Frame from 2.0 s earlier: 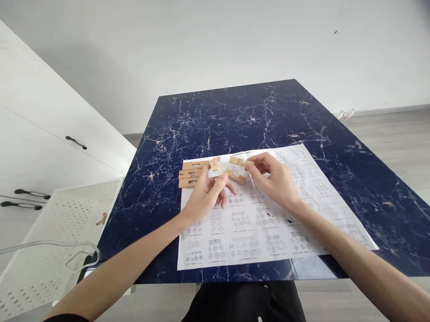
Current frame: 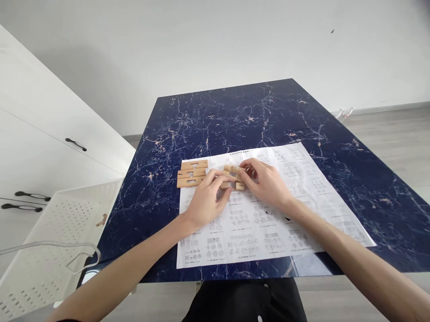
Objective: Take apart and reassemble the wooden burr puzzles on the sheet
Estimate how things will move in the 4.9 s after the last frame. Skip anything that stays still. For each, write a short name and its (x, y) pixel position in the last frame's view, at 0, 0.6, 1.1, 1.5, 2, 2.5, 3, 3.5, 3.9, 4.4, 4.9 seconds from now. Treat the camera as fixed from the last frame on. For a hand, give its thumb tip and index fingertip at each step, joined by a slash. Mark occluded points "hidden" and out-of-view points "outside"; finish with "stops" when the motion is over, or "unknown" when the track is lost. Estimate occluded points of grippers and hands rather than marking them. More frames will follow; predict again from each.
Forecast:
small pale notched wooden block: (228, 177) (227, 178) (224, 183) (218, 181) (210, 177) stops
small pale notched wooden block: (232, 170) (229, 173) (228, 179) (221, 176) (218, 174) stops
small pale notched wooden block: (234, 185) (227, 187) (220, 190) (211, 187) (200, 183) (200, 183) (200, 183) (198, 180) (198, 178) (202, 180) (205, 183)
slotted wooden slat marked 2: (189, 182) (189, 182) (185, 182) (177, 184) (178, 184) (178, 184) (178, 184) (178, 184) (178, 184) (175, 184) hidden
slotted wooden slat marked 1: (191, 174) (191, 174) (189, 173) (186, 172) (188, 171) (188, 171) (188, 171) (188, 171) (188, 171) (181, 173) hidden
left hand: (232, 187)/(237, 184) (229, 187)/(232, 179) (230, 187)/(233, 181) (218, 182)/(229, 175) (239, 202)/(251, 184) (239, 201)/(249, 184) (238, 200)/(249, 186) (236, 199)/(248, 185) (235, 200)/(245, 188) (213, 169)/(218, 167) (191, 158)/(194, 157)
right hand: (239, 170)/(240, 171) (237, 173)/(235, 178) (236, 176)/(233, 182) (237, 178)/(233, 182) (242, 186)/(240, 192) (242, 186)/(237, 192) (242, 186)/(236, 192) (242, 186)/(234, 189) (242, 186)/(234, 188) (236, 185)/(232, 190) (235, 185)/(231, 190)

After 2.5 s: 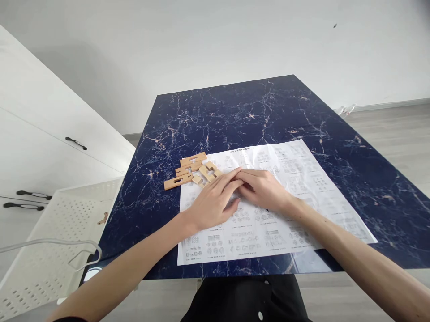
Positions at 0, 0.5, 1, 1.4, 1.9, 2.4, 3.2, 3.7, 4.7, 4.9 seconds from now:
left hand: (239, 199)/(249, 181) (239, 198)/(249, 183) (237, 197)/(248, 183) (235, 197)/(245, 185) (213, 166)/(218, 164) (191, 156)/(194, 155) (189, 153)/(183, 159) (188, 153)/(184, 161) (187, 151)/(183, 157) (188, 152)/(183, 157)

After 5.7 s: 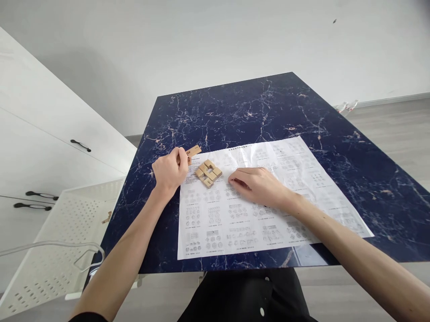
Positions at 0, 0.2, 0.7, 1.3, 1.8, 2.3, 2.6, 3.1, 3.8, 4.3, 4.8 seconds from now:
small pale notched wooden block: (208, 173) (208, 173) (208, 173) (208, 173) (206, 170) (199, 164) stops
small pale notched wooden block: (214, 168) (214, 168) (214, 168) (214, 168) (211, 166) (204, 159) stops
small pale notched wooden block: (204, 178) (204, 178) (204, 178) (204, 178) (198, 171) (192, 165) stops
slotted wooden slat marked 2: hidden hidden hidden hidden hidden hidden hidden (220, 187) (215, 208) (215, 208) (216, 212)
wooden slat with notched slot: (192, 152) (200, 158) (237, 202) (237, 194) (235, 190) (221, 181) (218, 180) (227, 175) (225, 177) (235, 177) (237, 175)
left hand: (181, 150)/(182, 163) (189, 155)/(189, 170) (227, 191)/(222, 206) (232, 190)/(225, 199) (231, 185)/(226, 176) (220, 174)/(215, 169) (220, 174)/(215, 173) (222, 172)/(220, 168) (208, 167)/(230, 169) (216, 175)/(216, 189) (231, 195)/(217, 201)
right hand: (232, 181)/(230, 187) (233, 181)/(231, 187) (232, 175)/(231, 181) (231, 175)/(231, 180) (231, 175)/(225, 175) (230, 177)/(228, 177) (227, 182)/(226, 179) (229, 178)/(225, 176) (230, 175)/(228, 173) (238, 159)/(239, 168) (242, 153)/(241, 164)

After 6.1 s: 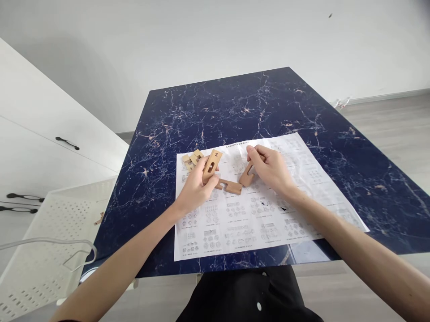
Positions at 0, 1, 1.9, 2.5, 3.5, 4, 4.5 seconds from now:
slotted wooden slat marked 2: (211, 167) (210, 165) (207, 161) (210, 160) (218, 164) (219, 164) (222, 167)
slotted wooden slat marked 1: (228, 186) (221, 185) (228, 183) (231, 173) (233, 175) stops
wooden slat with notched slot: (249, 173) (239, 175) (239, 163) stops
left hand: (220, 173)/(220, 170) (212, 160)/(217, 172) (210, 159)/(213, 170) (212, 162)/(218, 168) (223, 174)/(230, 155) (225, 179)/(230, 152) (228, 183)/(235, 157)
right hand: (244, 145)/(252, 165) (220, 192)/(229, 184) (226, 185)/(233, 189) (232, 174)/(238, 180) (231, 178)/(247, 185) stops

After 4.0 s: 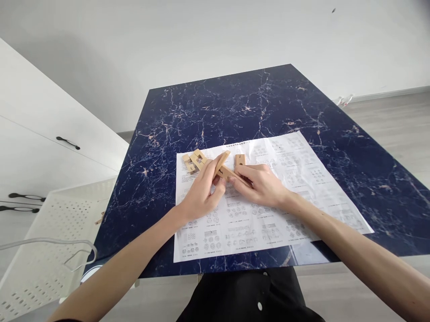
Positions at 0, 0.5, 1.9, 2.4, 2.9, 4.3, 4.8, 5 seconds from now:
slotted wooden slat marked 2: (220, 164) (223, 167) (217, 162) (216, 162) (227, 168) (225, 173) (235, 169) (237, 180)
slotted wooden slat marked 1: (234, 176) (233, 177) (230, 176) (228, 174) (223, 173) (222, 168) (225, 164) (226, 176)
left hand: (226, 179)/(231, 152) (229, 183)/(236, 157) (215, 163)/(230, 164) (214, 162)/(230, 164) (227, 173)/(233, 187) unknown
right hand: (232, 178)/(248, 186) (233, 180)/(248, 187) (230, 184)/(247, 190) (229, 181)/(245, 189) (227, 182)/(244, 190) (226, 180)/(228, 185) (239, 168)/(252, 182) (238, 179)/(250, 187)

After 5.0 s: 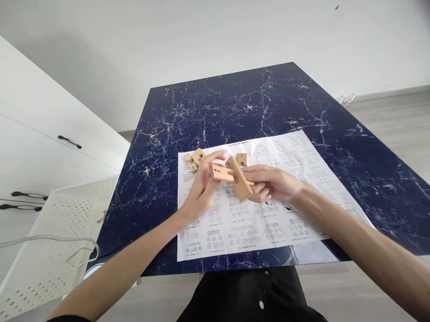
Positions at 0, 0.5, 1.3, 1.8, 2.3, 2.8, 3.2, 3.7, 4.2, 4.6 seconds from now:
slotted wooden slat marked 2: (239, 178) (247, 187) (231, 161) (225, 159) (227, 160) (224, 157) (223, 156) (212, 158) (216, 157) (222, 154)
slotted wooden slat marked 1: (228, 174) (239, 197) (235, 170) (229, 165) (233, 168) (227, 165) (224, 164) (216, 164) stops
wooden slat with notched slot: (242, 162) (242, 162) (242, 162) (247, 160) (250, 165) (250, 148) (250, 140) (237, 150) (244, 151) (239, 145)
left hand: (223, 174)/(228, 157) (237, 185)/(234, 183) (226, 168)/(217, 174) (222, 162)/(218, 166) (226, 163)/(216, 171) (220, 160)/(219, 162) (218, 159)/(217, 161) (216, 158)/(217, 154) stops
right hand: (241, 177)/(253, 186) (241, 176)/(257, 188) (261, 136)/(267, 152) (237, 169)/(244, 160) (240, 166)/(243, 157) (246, 152)/(248, 148) (259, 136)/(249, 141) (247, 145)/(241, 160) (250, 146)/(251, 155) (245, 154)/(246, 159)

